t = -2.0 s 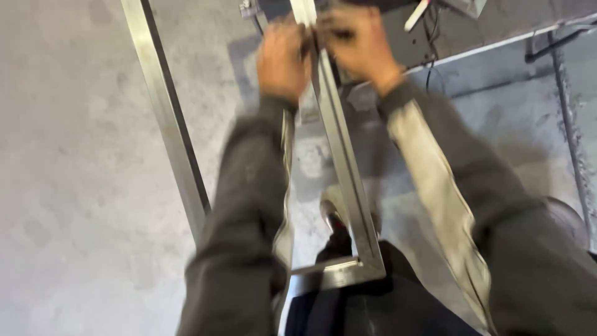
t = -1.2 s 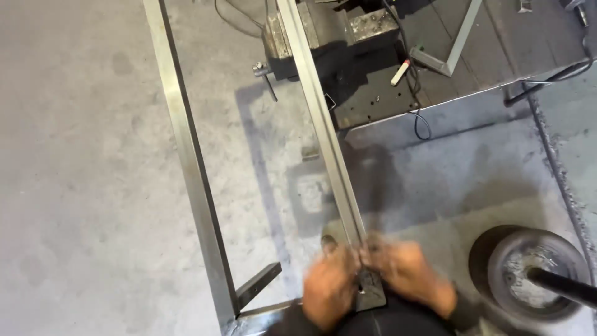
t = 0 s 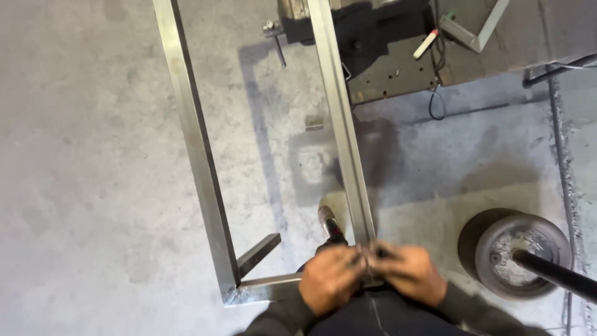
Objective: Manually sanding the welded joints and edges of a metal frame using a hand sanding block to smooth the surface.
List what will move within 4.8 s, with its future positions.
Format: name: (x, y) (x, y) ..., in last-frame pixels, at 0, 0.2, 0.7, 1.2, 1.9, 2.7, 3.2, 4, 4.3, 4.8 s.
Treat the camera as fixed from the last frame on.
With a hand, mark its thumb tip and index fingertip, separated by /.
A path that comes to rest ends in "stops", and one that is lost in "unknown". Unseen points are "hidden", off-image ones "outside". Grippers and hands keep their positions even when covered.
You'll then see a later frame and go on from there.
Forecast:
small brown sanding block: (368, 258) (330, 77) (339, 109) (363, 190) (354, 293) (374, 279) (371, 268) outside outside outside
left hand: (355, 257)/(359, 247) (323, 94)/(327, 80) (336, 125)/(338, 118) (359, 213)/(366, 202) (356, 303)/(360, 294) (364, 288)/(370, 281) (366, 285)/(374, 279) outside outside outside
right hand: (377, 262)/(365, 253) (336, 88)/(336, 83) (348, 125)/(347, 109) (372, 213)/(364, 208) (375, 302)/(365, 298) (380, 293)/(372, 287) (381, 288)/(376, 282) (341, 298)/(324, 264) (295, 324)/(267, 298) outside

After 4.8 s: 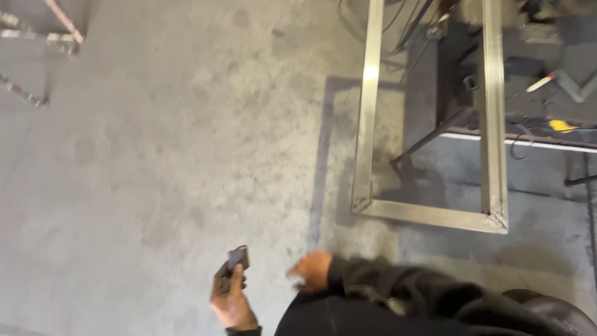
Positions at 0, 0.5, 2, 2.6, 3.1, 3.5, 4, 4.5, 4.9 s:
small brown sanding block: (238, 259) (302, 171) outside outside outside outside outside outside outside
left hand: (242, 270)/(235, 264) (294, 186)/(295, 174) outside outside outside outside outside outside outside
right hand: (302, 288)/(290, 273) (293, 174)/(295, 155) outside outside outside outside outside outside outside

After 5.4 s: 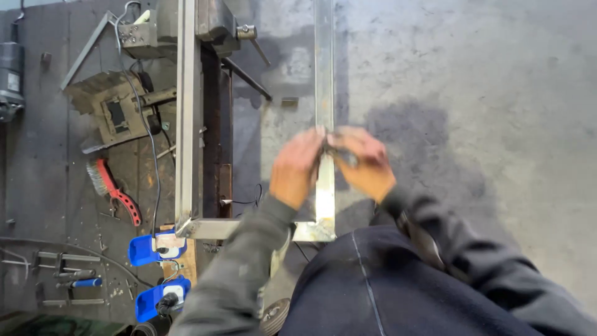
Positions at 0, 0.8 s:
small brown sanding block: (326, 143) (325, 110)
left hand: (319, 152)/(324, 135) (322, 121)/(328, 108)
right hand: (333, 157)/(330, 145) (333, 128)/(327, 120)

